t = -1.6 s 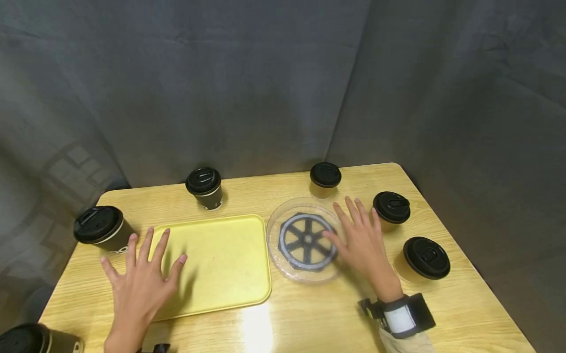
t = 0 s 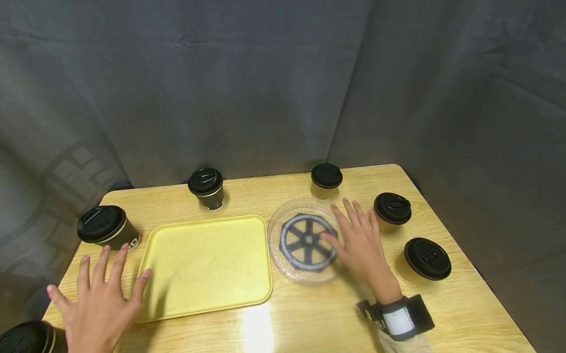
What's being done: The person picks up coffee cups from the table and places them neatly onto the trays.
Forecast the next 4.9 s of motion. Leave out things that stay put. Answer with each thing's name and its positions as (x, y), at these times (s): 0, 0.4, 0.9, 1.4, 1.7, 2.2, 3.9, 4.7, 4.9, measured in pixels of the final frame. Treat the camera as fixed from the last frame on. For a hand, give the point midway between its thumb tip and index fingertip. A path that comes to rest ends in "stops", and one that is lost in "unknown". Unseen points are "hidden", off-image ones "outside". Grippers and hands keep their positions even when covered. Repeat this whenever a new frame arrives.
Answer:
black paper coffee cup with black lid: (35, 339) (35, 339) (35, 339) (35, 339) (35, 339) (35, 339) hidden (52, 335) (56, 331)
left hand: (135, 260) (117, 267) (95, 278) (74, 287) (51, 295) (38, 305) unknown

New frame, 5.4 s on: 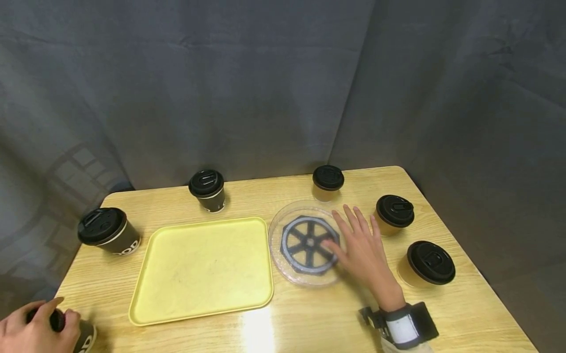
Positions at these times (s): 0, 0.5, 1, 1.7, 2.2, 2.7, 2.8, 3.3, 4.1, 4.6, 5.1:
black paper coffee cup with black lid: (62, 329) (69, 323) (81, 308) (91, 296) (101, 288) (111, 280) (114, 278) (121, 273) (133, 260) (142, 250) (152, 243)
left hand: (45, 312) (56, 305) (75, 290) (89, 280) (102, 270) (115, 263) (117, 261) (127, 255) (138, 243) (148, 233) (161, 226)

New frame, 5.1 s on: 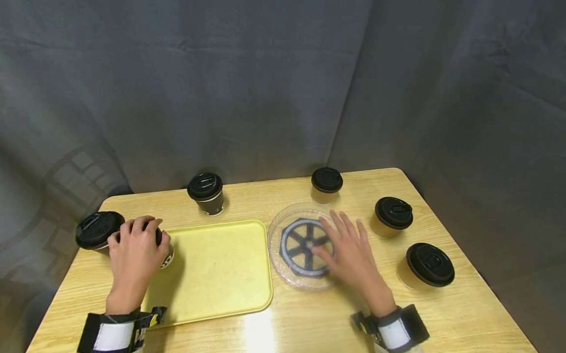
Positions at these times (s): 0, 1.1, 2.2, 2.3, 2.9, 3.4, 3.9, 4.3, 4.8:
black paper coffee cup with black lid: (150, 246) (160, 240) (162, 238) (162, 237) (161, 237) (162, 235) stops
left hand: (159, 230) (171, 225) (175, 223) (174, 223) (175, 223) (174, 221) (175, 217) stops
right hand: (320, 236) (299, 244) (254, 275) (248, 279) (234, 292) (234, 299) stops

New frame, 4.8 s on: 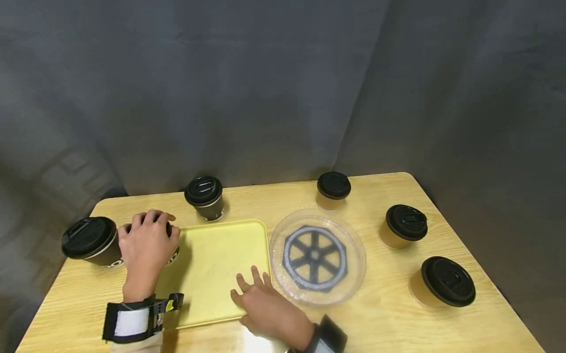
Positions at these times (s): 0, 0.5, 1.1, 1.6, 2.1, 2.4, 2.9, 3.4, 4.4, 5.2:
left hand: (171, 223) (171, 224) (173, 222) (171, 214) (161, 213) (156, 214) (141, 215) (126, 216) (103, 222) (100, 226)

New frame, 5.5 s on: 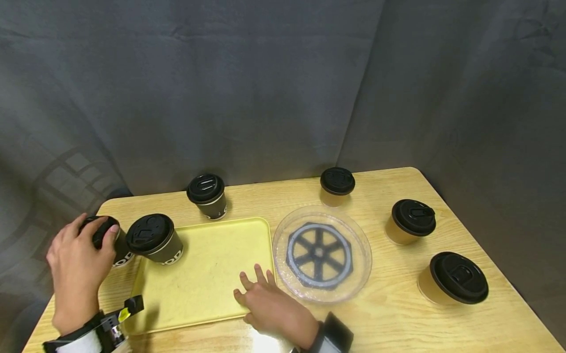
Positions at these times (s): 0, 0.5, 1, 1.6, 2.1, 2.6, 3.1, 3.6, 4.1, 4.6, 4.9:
black paper coffee cup with black lid: (105, 239) (105, 240) (105, 240) (105, 241) (103, 241) (103, 241) (104, 241) (105, 241) (94, 241) (82, 239) (77, 237)

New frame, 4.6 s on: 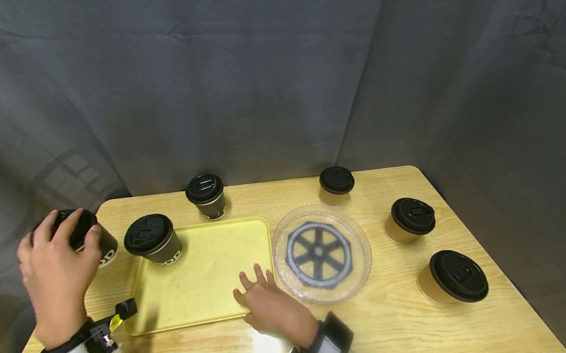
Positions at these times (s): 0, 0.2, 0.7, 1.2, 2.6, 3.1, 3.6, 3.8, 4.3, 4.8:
black paper coffee cup with black lid: (79, 238) (74, 237) (74, 231) (71, 229) (121, 225) (140, 225) (159, 229) (161, 232) (167, 236) (173, 240)
left hand: (77, 221) (72, 219) (75, 214) (74, 211) (129, 213) (152, 217) (170, 220) (173, 221) (181, 223) (185, 228)

